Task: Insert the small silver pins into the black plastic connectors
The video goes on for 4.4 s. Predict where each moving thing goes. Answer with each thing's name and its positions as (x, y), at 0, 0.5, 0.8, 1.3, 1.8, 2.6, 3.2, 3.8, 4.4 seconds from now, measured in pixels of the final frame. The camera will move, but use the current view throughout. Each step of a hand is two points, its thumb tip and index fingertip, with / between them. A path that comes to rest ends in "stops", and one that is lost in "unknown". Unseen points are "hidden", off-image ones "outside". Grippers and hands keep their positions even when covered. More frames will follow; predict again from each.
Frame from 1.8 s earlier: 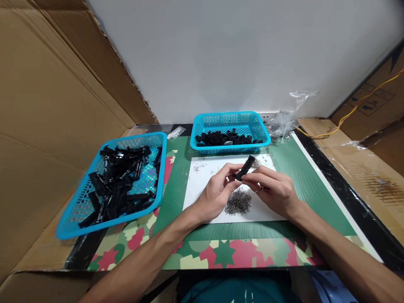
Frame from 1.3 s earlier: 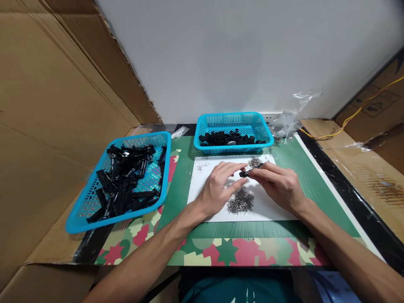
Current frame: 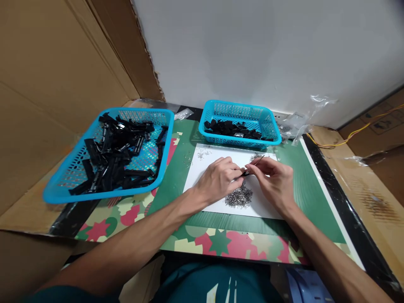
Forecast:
black plastic connector: (245, 173) (244, 171) (241, 156) (232, 150) (240, 150) (260, 127) hidden hidden hidden
left hand: (244, 177)/(243, 179) (243, 175)/(246, 177) (236, 158)/(236, 156) (236, 157)/(233, 155) (241, 156)/(238, 150) (271, 128)/(269, 129) (154, 123)/(154, 129) (159, 130)/(161, 127) (154, 128)/(153, 126)
right hand: (248, 166)/(250, 169) (251, 165)/(251, 168) (259, 167)/(252, 170) (245, 180)/(243, 183) (247, 181)/(246, 183) (246, 177)/(242, 177) (276, 154)/(264, 151) (277, 157)/(272, 158) (272, 160)/(269, 161)

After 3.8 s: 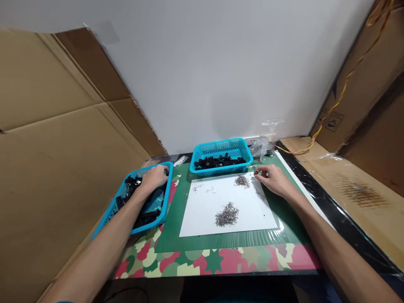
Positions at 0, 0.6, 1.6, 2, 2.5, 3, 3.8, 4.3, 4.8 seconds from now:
black plastic connector: hidden hidden (156, 165) (204, 172) (227, 181) (228, 184) (228, 195) (224, 192) (224, 196)
left hand: (168, 178)/(169, 176) (164, 178)/(163, 176) (160, 165)/(157, 164) (204, 165)/(203, 170) (224, 181)/(222, 170) (228, 187)/(225, 169) (224, 181)/(232, 188) (219, 179)/(226, 188) (223, 183)/(230, 192)
right hand: (256, 175)/(254, 177) (253, 178)/(252, 180) (243, 180)/(246, 180) (239, 183)/(241, 184) (237, 182)/(239, 184) (235, 182)/(238, 184) (234, 186)/(238, 188) (229, 201)/(231, 202) (232, 205)/(230, 209)

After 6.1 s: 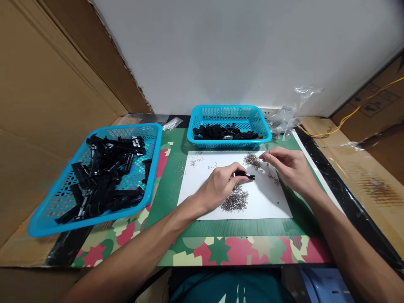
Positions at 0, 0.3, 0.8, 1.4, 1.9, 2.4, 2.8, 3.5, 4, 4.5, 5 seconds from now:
black plastic connector: (244, 175) (244, 174) (245, 175) (245, 177) (246, 175) (233, 155) (236, 157) (239, 158) (241, 157) (249, 162) (248, 159)
thin metal pick tool: (268, 153) (265, 159) (260, 164) (260, 167) (262, 164) hidden hidden hidden hidden hidden hidden
small silver pin: hidden hidden hidden hidden hidden hidden hidden hidden (253, 185) (252, 178) (251, 173)
left hand: (246, 178)/(247, 177) (244, 177)/(246, 176) (244, 178)/(245, 177) (242, 182)/(244, 181) (245, 178)/(242, 180) (235, 159)/(234, 158) (238, 162)/(237, 161) (240, 166)/(244, 165) (241, 172)/(248, 171) (255, 180)/(251, 180) (254, 175)/(251, 177)
right hand: (263, 155)/(263, 162) (264, 151)/(266, 160) (258, 156)/(263, 166) (258, 160)/(265, 169) (258, 158)/(263, 169) (249, 188)/(246, 189) (251, 190)/(251, 194) (253, 187)/(255, 190) (253, 185)/(255, 189) (252, 178)/(253, 179) (254, 173)/(255, 174)

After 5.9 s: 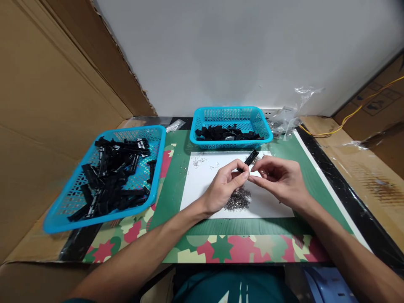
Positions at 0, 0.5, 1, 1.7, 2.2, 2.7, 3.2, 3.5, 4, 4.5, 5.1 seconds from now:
black plastic connector: (249, 161) (246, 160) (246, 158) (250, 164) (252, 166) (252, 167) (254, 168) (255, 171) (249, 172) (251, 177) (248, 178)
thin metal pick tool: hidden hidden hidden (268, 190) (271, 191) (272, 189) (274, 185) hidden hidden hidden (257, 162)
left hand: (253, 173)/(247, 177) (249, 172)/(246, 176) (248, 171)/(248, 175) (253, 178)/(245, 155) (255, 182)/(248, 158) (258, 187)/(250, 163) (254, 178)/(248, 154) (251, 173)/(246, 162) (247, 177)/(246, 171) (243, 181)/(246, 177) (244, 181)/(247, 180)
right hand: (249, 179)/(253, 174) (253, 174)/(251, 177) (254, 174)/(252, 177) (255, 177)/(252, 180) (254, 179)/(255, 183) (253, 182)/(254, 186) (256, 177)/(253, 178) (256, 175)/(253, 179) (254, 174)/(252, 174) (255, 165)/(254, 168) (249, 167)/(250, 172)

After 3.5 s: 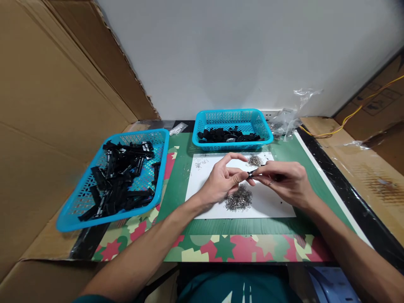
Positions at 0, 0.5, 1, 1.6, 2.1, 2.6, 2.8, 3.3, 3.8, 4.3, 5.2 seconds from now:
black plastic connector: (256, 172) (251, 173) (252, 178) (250, 179) (249, 175) (245, 133) (244, 124) (245, 133) hidden hidden hidden
thin metal pick tool: hidden hidden hidden (258, 162) (265, 158) (282, 142) (271, 145) (270, 147) (270, 150) (272, 151) (276, 154)
left hand: (251, 174)/(247, 162) (248, 178)/(247, 171) (245, 181)/(248, 177) (246, 182)/(248, 181) (245, 179)/(246, 175) (251, 137)/(250, 131) (250, 125)/(248, 123) (249, 129)/(246, 132) (178, 140)/(180, 146) (152, 172)/(145, 178) (233, 157)/(223, 161)
right hand: (257, 175)/(254, 179) (255, 174)/(253, 175) (256, 166)/(254, 169) (250, 168)/(251, 172) (257, 160)/(256, 164) (277, 147)/(271, 151) (270, 149)/(264, 151) (274, 148)/(268, 145) (268, 159)/(261, 152) (263, 162)/(262, 165) (270, 156)/(268, 151)

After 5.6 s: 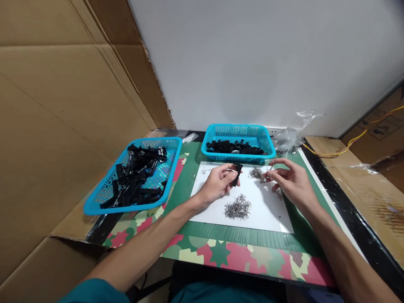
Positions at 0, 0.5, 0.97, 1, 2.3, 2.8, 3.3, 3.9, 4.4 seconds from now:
left hand: (241, 171)/(240, 173) (235, 171)/(236, 169) (238, 183)/(242, 177) (238, 182)/(242, 179) (238, 175)/(238, 173) (246, 180)/(246, 179) (246, 182)/(248, 180) stops
right hand: (266, 170)/(270, 166) (263, 177)/(266, 169) (256, 182)/(257, 173) (256, 182)/(257, 173) (268, 177)/(270, 181) (266, 178)/(268, 183) (264, 181)/(268, 186) (265, 183)/(267, 186) (265, 177)/(267, 181)

